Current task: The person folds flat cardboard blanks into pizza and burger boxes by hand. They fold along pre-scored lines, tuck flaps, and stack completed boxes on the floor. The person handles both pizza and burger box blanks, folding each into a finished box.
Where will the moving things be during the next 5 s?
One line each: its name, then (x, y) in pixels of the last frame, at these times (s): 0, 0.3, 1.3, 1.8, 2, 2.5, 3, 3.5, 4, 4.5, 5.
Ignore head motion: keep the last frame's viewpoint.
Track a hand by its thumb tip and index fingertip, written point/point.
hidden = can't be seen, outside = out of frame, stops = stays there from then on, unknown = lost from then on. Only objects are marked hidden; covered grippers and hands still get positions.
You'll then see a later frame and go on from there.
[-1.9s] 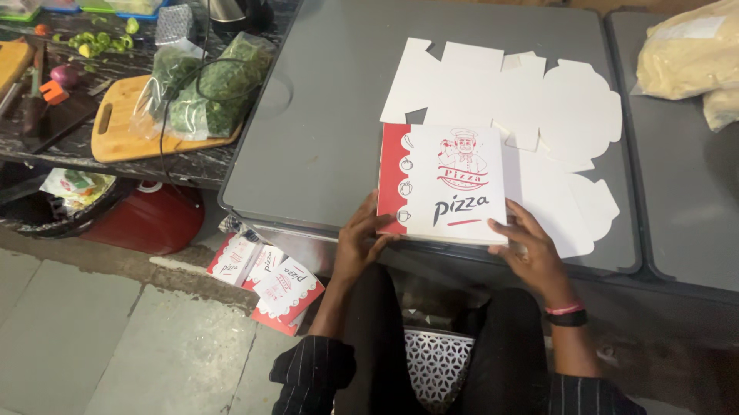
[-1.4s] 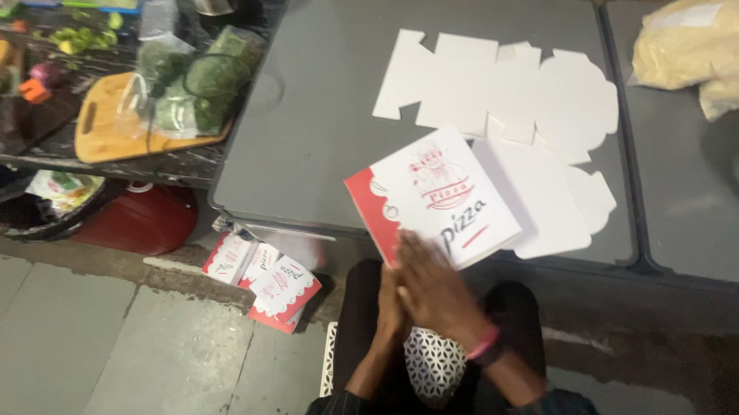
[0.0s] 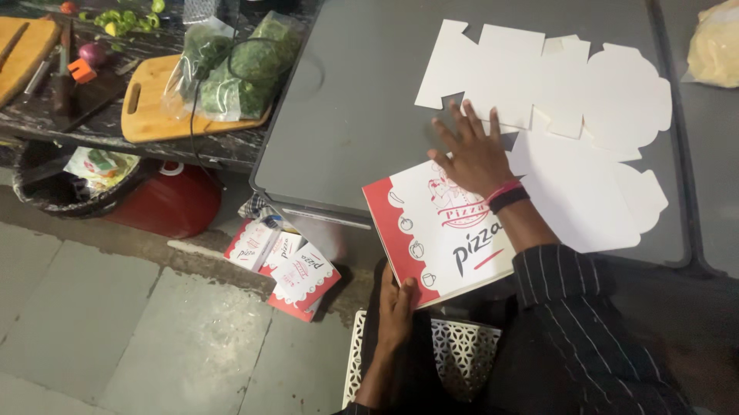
red and white pizza box: (439, 231) (440, 208) (246, 294) (287, 257) stops
white cardboard burger box blank: (543, 86) (543, 86) hidden hidden hidden hidden (540, 80) (476, 119) (394, 153) (413, 178) (401, 193)
white cardboard burger box blank: (568, 167) (568, 167) (568, 167) (568, 167) (568, 167) (568, 167) (556, 169) (540, 197) (617, 154) (613, 119) (613, 119)
left hand: (409, 280)/(401, 255) (397, 280)/(390, 254) (243, 343)/(241, 333) (266, 322)/(266, 326) (309, 346)/(294, 344) (335, 313)/(330, 323) (495, 156)/(496, 118) (456, 184)/(441, 142) (395, 234)/(395, 195) (376, 289)/(378, 261) (406, 273)/(412, 250)
right hand: (428, 154)/(430, 120) (398, 288)/(378, 253) unknown

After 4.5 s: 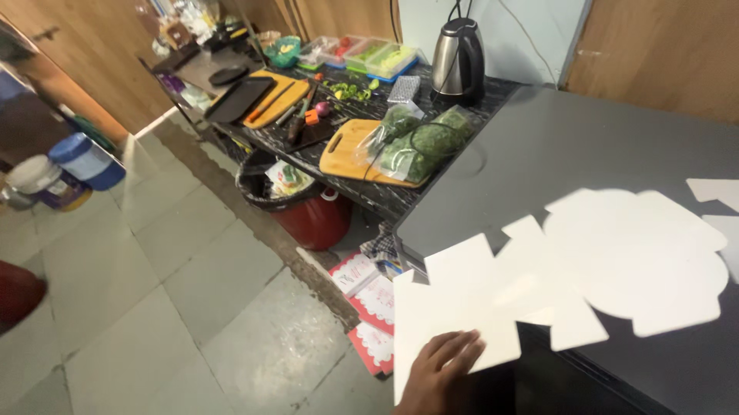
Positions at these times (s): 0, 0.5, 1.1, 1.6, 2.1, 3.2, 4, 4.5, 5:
white cardboard burger box blank: (543, 280) (521, 290) (580, 284) (569, 269) outside outside outside outside outside
white cardboard burger box blank: (721, 219) (721, 219) (721, 219) outside outside outside stops
left hand: (467, 370)/(480, 343) (500, 373)/(516, 352) (619, 400)/(607, 333) (473, 345)/(527, 317) (686, 405)/outside (688, 383)/(677, 322) (668, 404)/(731, 341) (683, 409)/(713, 358) (682, 377)/(716, 385)
right hand: (652, 371)/(651, 327) (475, 387)/(465, 336) outside outside outside outside outside outside outside

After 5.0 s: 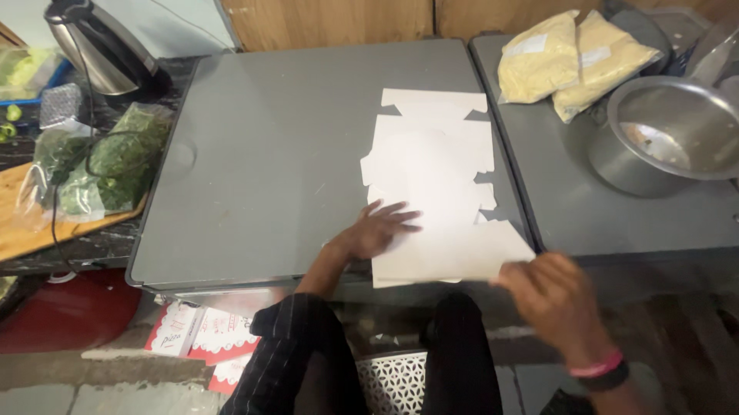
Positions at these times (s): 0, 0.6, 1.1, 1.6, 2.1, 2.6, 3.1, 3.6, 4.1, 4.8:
white cardboard burger box blank: (436, 231) (430, 199) (428, 198) (428, 201) (461, 205) (504, 229) (439, 202) (391, 214) (390, 216) (503, 203)
left hand: (406, 239)/(422, 231) (342, 198)/(336, 176) (449, 269)/(434, 229) (437, 242)/(430, 224) (430, 257)/(423, 247) (452, 246)/(446, 218) (432, 254)/(427, 222) (406, 279)/(400, 257) (399, 272)/(387, 256) (425, 224)/(401, 195)
right hand: (500, 276)/(502, 274) (442, 144)/(441, 119) (444, 229)/(432, 211) (457, 256)/(444, 230) (449, 286)/(484, 252) (515, 278)/(529, 258) (493, 205)/(468, 182) (408, 210)/(417, 189) (401, 211)/(408, 174) (482, 235)/(483, 213)

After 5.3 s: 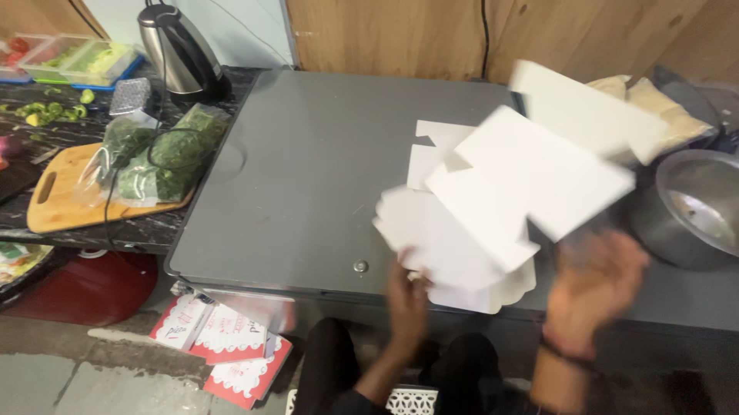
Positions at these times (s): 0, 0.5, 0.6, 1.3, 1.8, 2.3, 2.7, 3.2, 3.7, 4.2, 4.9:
white cardboard burger box blank: (502, 196) (484, 212) (485, 212) (466, 202) (469, 199) (468, 206) (455, 214) (444, 210) (438, 212) (448, 220) (431, 211)
left hand: (425, 273)/(410, 249) (434, 292)/(454, 276) (441, 286)/(452, 281) (442, 299)/(450, 267) (439, 296)/(453, 255) (446, 303)/(450, 298) (496, 312)/(496, 271) (497, 315)/(491, 248) (482, 327)/(492, 256) (419, 311)/(446, 289) (459, 284)/(469, 252)
right hand: (624, 256)/(603, 234) (495, 303)/(483, 278) (492, 309)/(481, 282) (473, 300)/(482, 290) (465, 302)/(484, 281) (519, 270)/(539, 265) (517, 277)/(529, 264) (497, 308)/(496, 273) (491, 308)/(503, 287) (525, 268)/(536, 258) (480, 305)/(505, 278)

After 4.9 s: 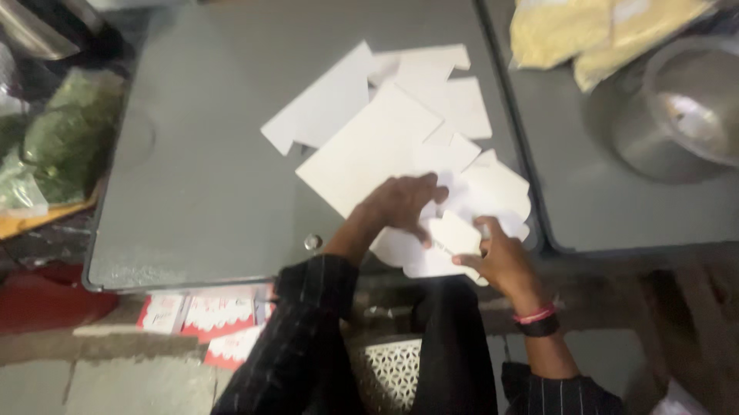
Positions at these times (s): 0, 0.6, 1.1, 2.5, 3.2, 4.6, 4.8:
white cardboard burger box blank: (387, 161) (383, 169) (395, 172) (394, 170) (409, 200) (403, 210) (400, 206)
left hand: (428, 240)/(434, 203) (428, 245)/(448, 196) (417, 250)/(423, 234) (427, 194)/(435, 167) (416, 285)/(428, 232) (424, 243)/(415, 218) (425, 241)/(419, 217)
right hand: (452, 258)/(477, 223) (442, 266)/(456, 195) (477, 244)/(482, 234) (443, 197)/(438, 178) (459, 237)/(432, 201) (451, 242)/(445, 197) (455, 247)/(447, 205)

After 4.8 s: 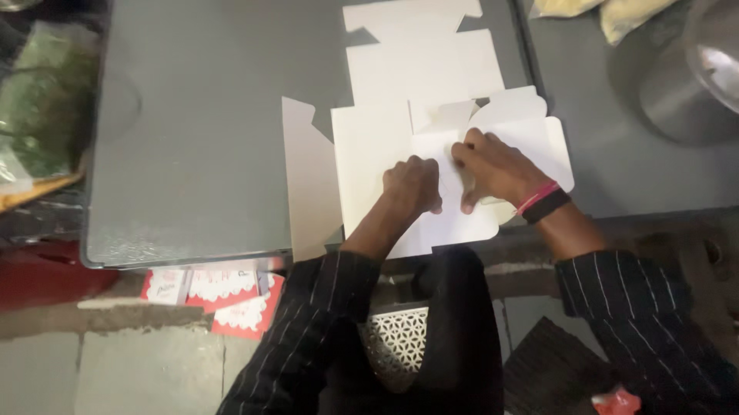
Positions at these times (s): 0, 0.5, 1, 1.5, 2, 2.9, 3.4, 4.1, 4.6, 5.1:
white cardboard burger box blank: (410, 173) (412, 147) (412, 164) (403, 156) (402, 150) (422, 161) (411, 169) (411, 163) (407, 169) (405, 155)
left hand: (436, 209)/(429, 185) (334, 188)/(324, 154) (436, 247)/(440, 192) (406, 198)/(414, 165) (469, 210)/(444, 155) (375, 196)/(355, 167) (378, 224)/(389, 196) (402, 201)/(424, 164) (389, 206)/(413, 167) (392, 160)/(385, 160)
right hand: (468, 215)/(459, 172) (493, 110)/(494, 96) (468, 178)/(476, 160) (407, 198)/(438, 165) (429, 233)/(458, 214) (391, 269)/(404, 199) (425, 229)/(423, 205) (419, 226)/(437, 178) (424, 238)/(425, 170) (532, 201)/(575, 185)

